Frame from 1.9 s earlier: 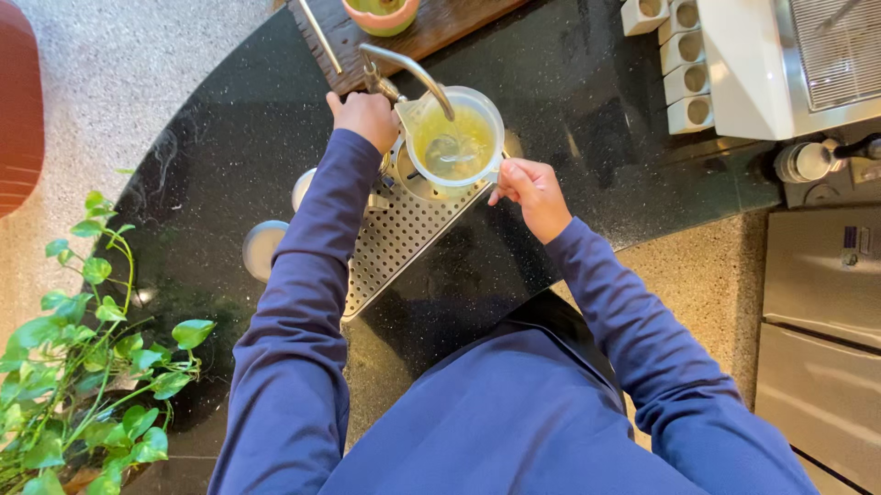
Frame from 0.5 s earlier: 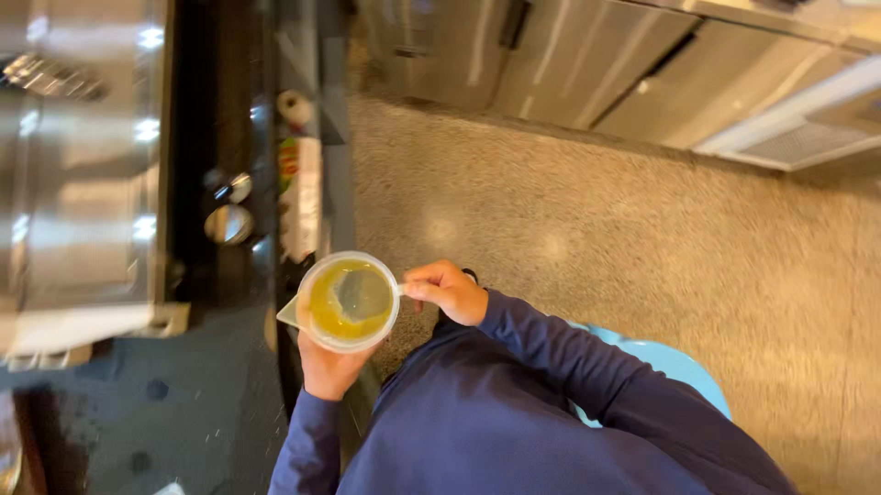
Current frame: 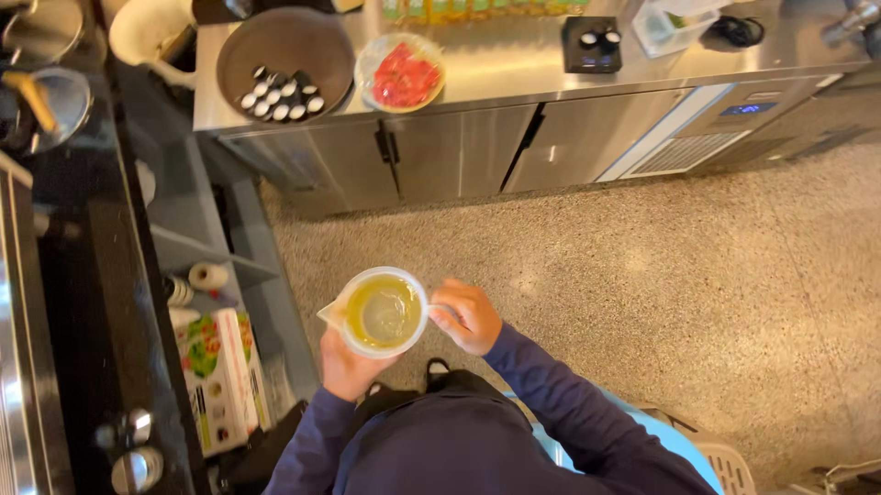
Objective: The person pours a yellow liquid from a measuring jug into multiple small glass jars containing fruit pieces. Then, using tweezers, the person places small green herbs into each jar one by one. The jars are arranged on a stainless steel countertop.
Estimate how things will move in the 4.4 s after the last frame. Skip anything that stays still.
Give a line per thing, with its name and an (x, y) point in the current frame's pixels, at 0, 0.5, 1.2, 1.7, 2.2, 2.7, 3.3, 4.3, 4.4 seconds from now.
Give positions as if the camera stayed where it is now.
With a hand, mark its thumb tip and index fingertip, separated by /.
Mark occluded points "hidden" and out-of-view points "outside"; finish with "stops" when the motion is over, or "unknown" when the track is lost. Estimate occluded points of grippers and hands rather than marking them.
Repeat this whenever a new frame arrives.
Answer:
clear plastic measuring jug: (380, 313) (504, 77) outside outside outside outside outside outside outside
left hand: (409, 340)/(370, 291) (503, 104)/(493, 22) outside outside outside outside stops
right hand: (431, 315)/(440, 315) (565, 112)/(541, 120) outside outside outside outside outside outside outside

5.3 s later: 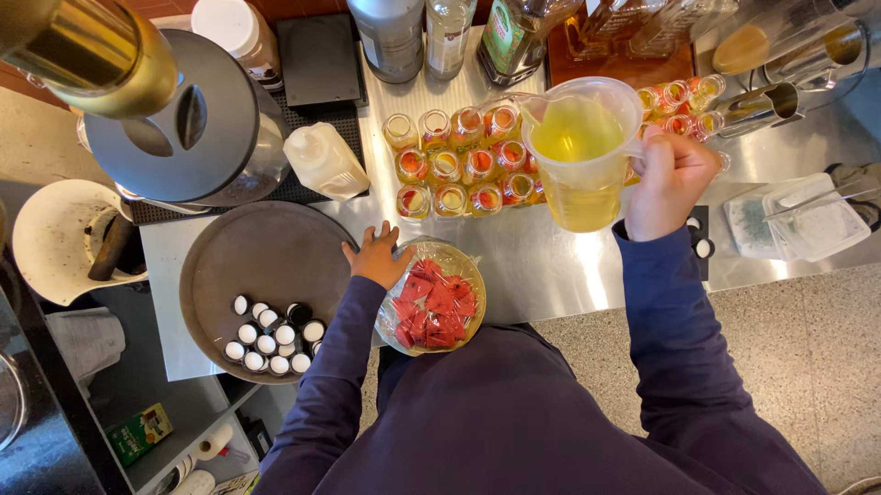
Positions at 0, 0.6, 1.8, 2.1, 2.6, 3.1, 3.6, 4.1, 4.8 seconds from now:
clear plastic measuring jug: (584, 151) (580, 156) (558, 130) (542, 140) (541, 145) (542, 147) (542, 146) stops
right hand: (652, 134)/(649, 173) (640, 136)/(633, 171) (632, 105)/(635, 148) (600, 107)/(601, 147) (593, 111)/(595, 152) (585, 112)/(605, 155) (583, 110)/(606, 151) (581, 107)/(609, 148) (573, 102)/(601, 145)

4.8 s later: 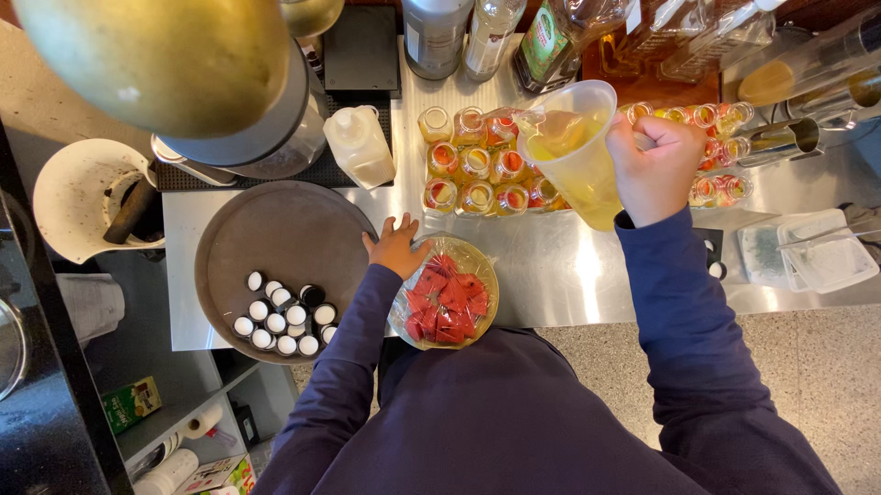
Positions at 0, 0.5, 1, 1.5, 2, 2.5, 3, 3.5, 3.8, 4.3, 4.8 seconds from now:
clear plastic measuring jug: (575, 151) (574, 146) (570, 145) (569, 144) (566, 129) (525, 128) (523, 131) (522, 130) (519, 132) (514, 129) (512, 128)
right hand: (618, 117)/(640, 162) (616, 114)/(637, 158) (611, 111)/(631, 151) (609, 109)/(627, 150) (624, 97)/(628, 143) (559, 85)/(586, 129) (546, 88)/(577, 127) (541, 86)/(571, 123) (539, 87)/(568, 122) (535, 82)/(567, 120) (531, 81)/(563, 118)

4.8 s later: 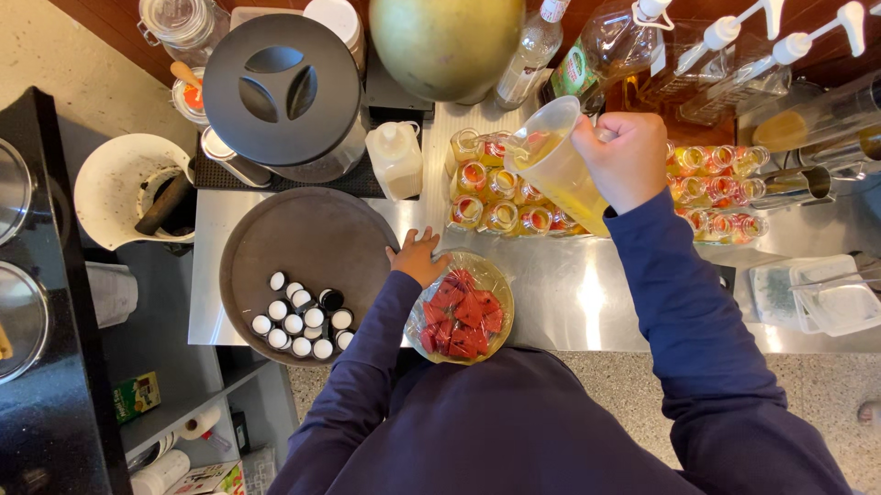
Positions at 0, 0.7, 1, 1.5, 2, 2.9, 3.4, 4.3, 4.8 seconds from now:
clear plastic measuring jug: (556, 161) (559, 161) (559, 161) (558, 157) (556, 155) (445, 230) (312, 236) (430, 262) (492, 267)
left hand: (449, 260)/(436, 237) (449, 260)/(436, 238) (449, 260)/(436, 238) (449, 260)/(437, 238) (448, 260)/(436, 237) (438, 292)/(391, 229) (340, 264)/(290, 222) (566, 309)/(559, 300) (816, 416)/(818, 393)
right hand: (580, 120)/(606, 156) (577, 117)/(606, 152) (576, 115)/(608, 150) (574, 112)/(606, 148) (572, 107)/(602, 143) (517, 229)/(505, 234) (355, 257)/(352, 269) (661, 370)/(649, 362) (853, 393)/(857, 381)

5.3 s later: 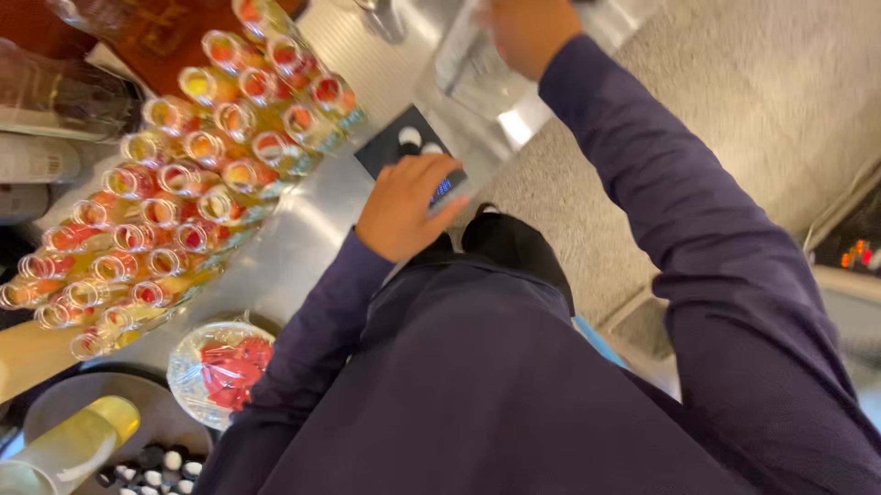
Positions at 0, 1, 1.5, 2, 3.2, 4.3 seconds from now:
long metal tweezers: hidden outside outside outside (504, 41) (353, 217)
plastic herb container with hinged lid: (479, 71) (500, 29) (512, 24) (545, 19) (420, 171) (373, 236)
left hand: (467, 199)/(461, 163) (537, 66)/(500, 6) (506, 11)/outside outside (389, 174)/(347, 147) (335, 253)/(302, 245)
right hand: (503, 34)/(496, 18) outside outside outside (489, 69)/(491, 61) (371, 210)/(361, 204)

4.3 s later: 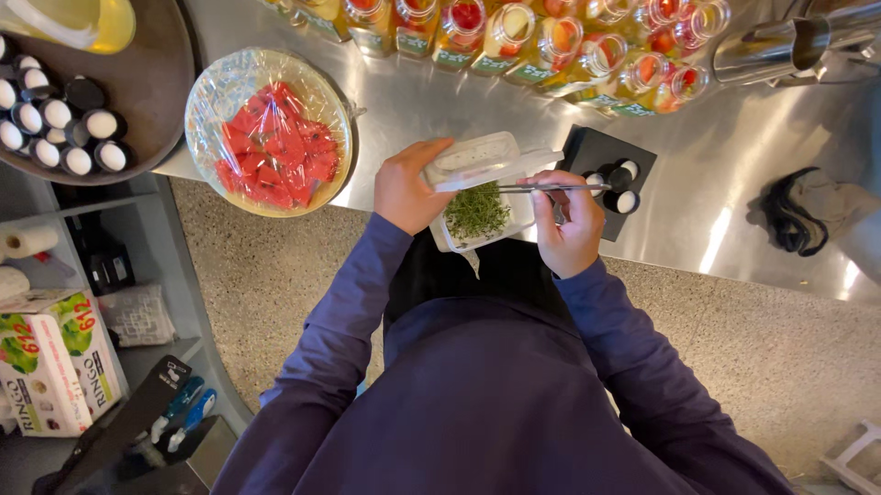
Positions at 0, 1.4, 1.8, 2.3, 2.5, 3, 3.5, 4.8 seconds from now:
long metal tweezers: (548, 188) (603, 177) (641, 190) (785, 173) (782, 119) (718, 66) (665, 50) (566, 217)
plastic herb container with hinged lid: (485, 198) (491, 203) (523, 209) (515, 209) (507, 206) (507, 197) (509, 197) (502, 223)
left hand: (462, 177)/(449, 139) (480, 170)/(464, 143) (515, 173)/(496, 142) (504, 174)/(492, 140) (493, 173)/(482, 140) (488, 173)/(487, 130) (489, 170)/(491, 128) (474, 203)/(468, 148)
right hand: (537, 192)/(542, 180) (602, 183)/(610, 173) (655, 197)/(659, 185) (788, 179)/(802, 171) (783, 122)/(799, 114) (709, 68)/(722, 59) (658, 58)/(672, 42) (538, 215)/(549, 201)

